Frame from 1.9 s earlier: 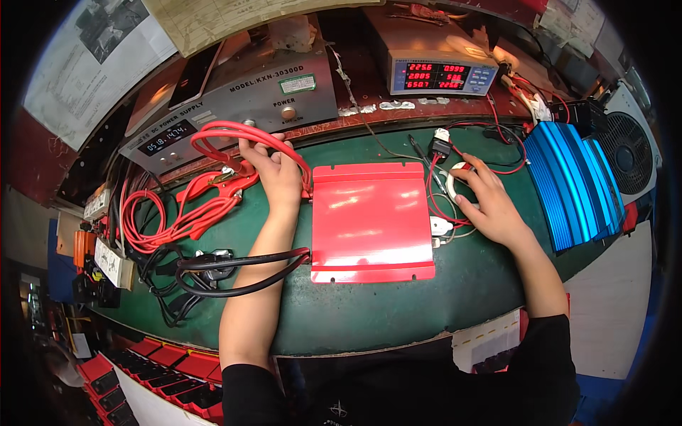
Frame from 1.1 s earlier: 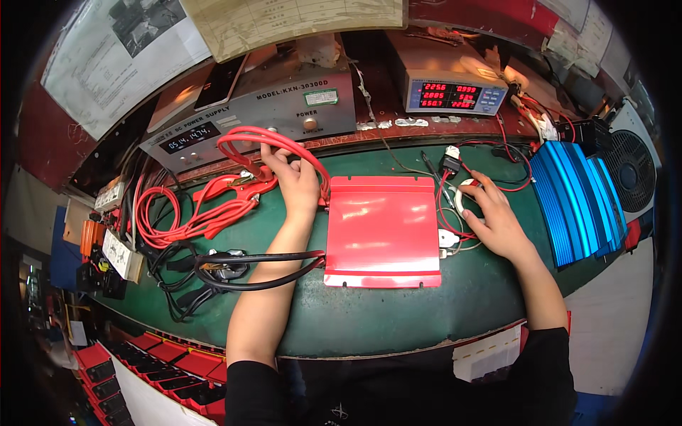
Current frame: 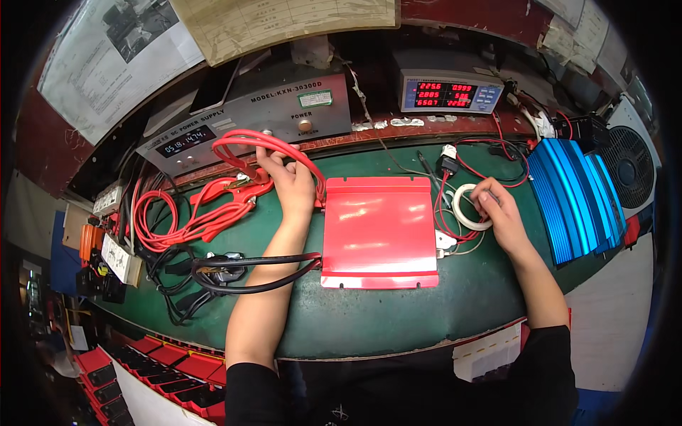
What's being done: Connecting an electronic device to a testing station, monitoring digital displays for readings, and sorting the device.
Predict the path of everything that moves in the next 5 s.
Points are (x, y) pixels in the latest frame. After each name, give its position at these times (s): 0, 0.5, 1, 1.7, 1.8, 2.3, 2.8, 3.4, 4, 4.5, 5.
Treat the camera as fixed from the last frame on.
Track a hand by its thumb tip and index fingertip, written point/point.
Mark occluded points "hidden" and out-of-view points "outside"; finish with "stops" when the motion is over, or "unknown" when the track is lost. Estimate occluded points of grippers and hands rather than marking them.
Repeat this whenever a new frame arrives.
red power inverter: (379, 232) (379, 232) (379, 232) (379, 232) (379, 232) (379, 232) (368, 226) (364, 226) (363, 225) (377, 226) (392, 235)
thick black cable pair: (256, 274) (256, 274) (256, 274) (256, 274) (256, 274) (256, 274) (256, 274) (256, 274) (256, 274) (253, 237) (253, 263)
white power plug: (445, 241) (445, 241) (445, 241) (445, 241) (445, 241) (445, 241) (438, 236) (437, 237) (448, 240) (471, 262) (471, 262)
small USB connector with thin wire: (442, 253) (442, 253) (442, 253) (442, 253) (442, 253) (442, 253) (436, 252) (436, 254) (450, 254) (485, 279) (485, 279)
left hand: (298, 153)/(268, 141) (297, 153)/(266, 141) (298, 153)/(265, 140) (298, 153)/(267, 142) (297, 152)/(265, 140) (261, 190)/(254, 176) (427, 307)/(427, 272) (429, 297)/(425, 266) (428, 298)/(426, 271) (299, 245)/(303, 245) (318, 232)/(322, 230)
right hand: (478, 197)/(470, 195) (479, 187)/(466, 191) (475, 190)/(465, 193) (472, 192)/(462, 193) (470, 191)/(460, 189) (458, 210)/(457, 196) (440, 265)/(437, 245) (434, 264)/(433, 250) (445, 262)/(452, 244) (457, 225)/(455, 221) (334, 258)/(320, 239)

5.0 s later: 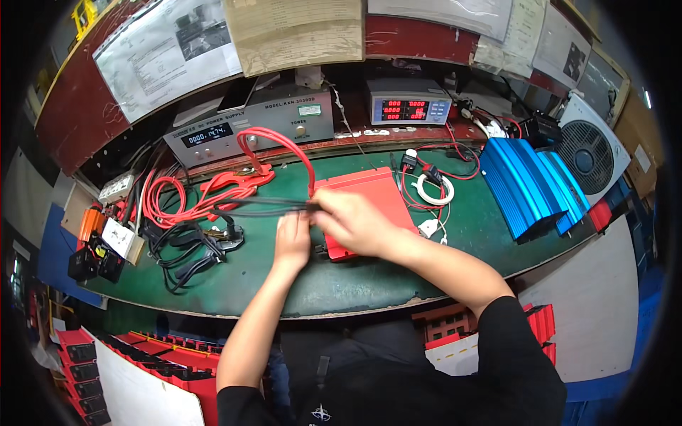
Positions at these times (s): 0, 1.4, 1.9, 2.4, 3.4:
red power inverter: (364, 211) (390, 218) (415, 288) (340, 372) outside
thick black cable pair: (261, 207) (286, 207) stops
left hand: (306, 215)/(309, 216) (385, 296)/(396, 302) (366, 328)/(368, 302) (316, 397)/(288, 348) outside
right hand: (320, 215)/(310, 202) (383, 190)/(402, 180) (439, 286)/(443, 285) (336, 371)/(360, 339) (327, 288)/(343, 296)

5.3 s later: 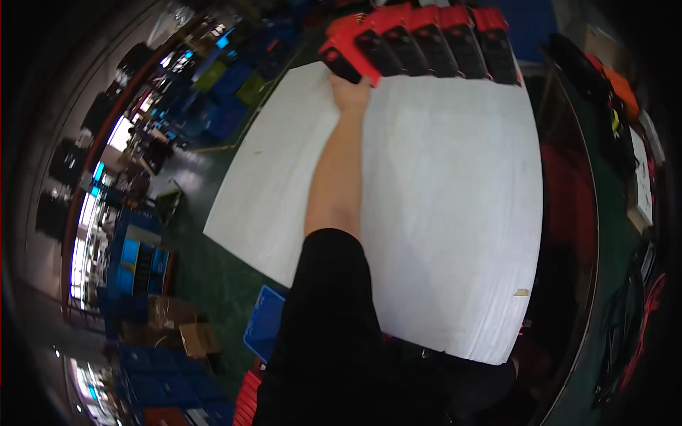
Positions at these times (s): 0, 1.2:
red power inverter: (352, 51) (243, 168)
left hand: (327, 85)/(296, 78) (257, 111)/(198, 107)
right hand: outside (547, 420)/(534, 415)

